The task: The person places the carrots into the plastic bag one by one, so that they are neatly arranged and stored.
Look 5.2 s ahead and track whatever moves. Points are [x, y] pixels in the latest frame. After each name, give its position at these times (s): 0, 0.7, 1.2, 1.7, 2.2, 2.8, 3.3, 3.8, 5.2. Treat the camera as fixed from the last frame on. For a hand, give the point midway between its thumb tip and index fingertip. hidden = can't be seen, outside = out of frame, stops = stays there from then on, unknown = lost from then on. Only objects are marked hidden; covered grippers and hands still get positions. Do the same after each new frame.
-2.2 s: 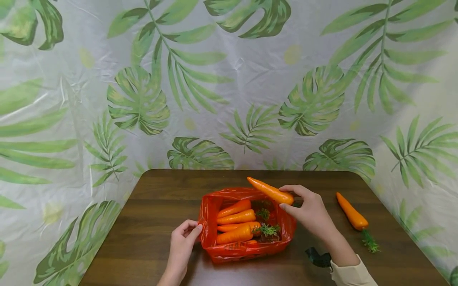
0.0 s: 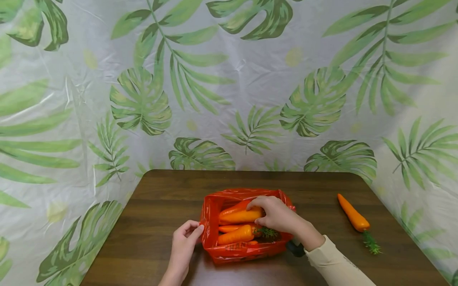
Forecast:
right hand: [254, 215] [251, 217] [253, 209] [261, 204] [280, 204] [301, 207] [314, 210] [326, 213] [355, 218]

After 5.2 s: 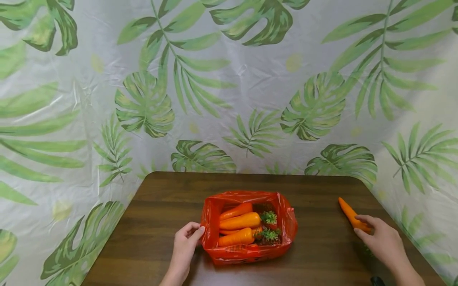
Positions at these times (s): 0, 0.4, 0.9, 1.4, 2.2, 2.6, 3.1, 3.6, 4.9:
orange carrot with green top: [354, 218] [355, 217] [355, 217] [353, 222] [347, 215] [342, 211] [333, 206] [324, 199] [282, 195]
right hand: [354, 221] [357, 224] [356, 223] [358, 226] [353, 215] [349, 212] [343, 207] [334, 200] [295, 198]

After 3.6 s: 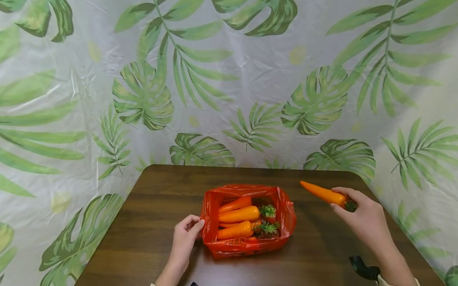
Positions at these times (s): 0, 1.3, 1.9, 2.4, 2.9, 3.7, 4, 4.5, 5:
orange carrot with green top: [326, 195] [285, 191] [271, 197] [261, 204] [254, 211] [248, 216] [243, 218] [240, 219] [238, 220]
right hand: [333, 196] [295, 193] [280, 198] [271, 206] [264, 211] [258, 215] [254, 217] [249, 216] [246, 216]

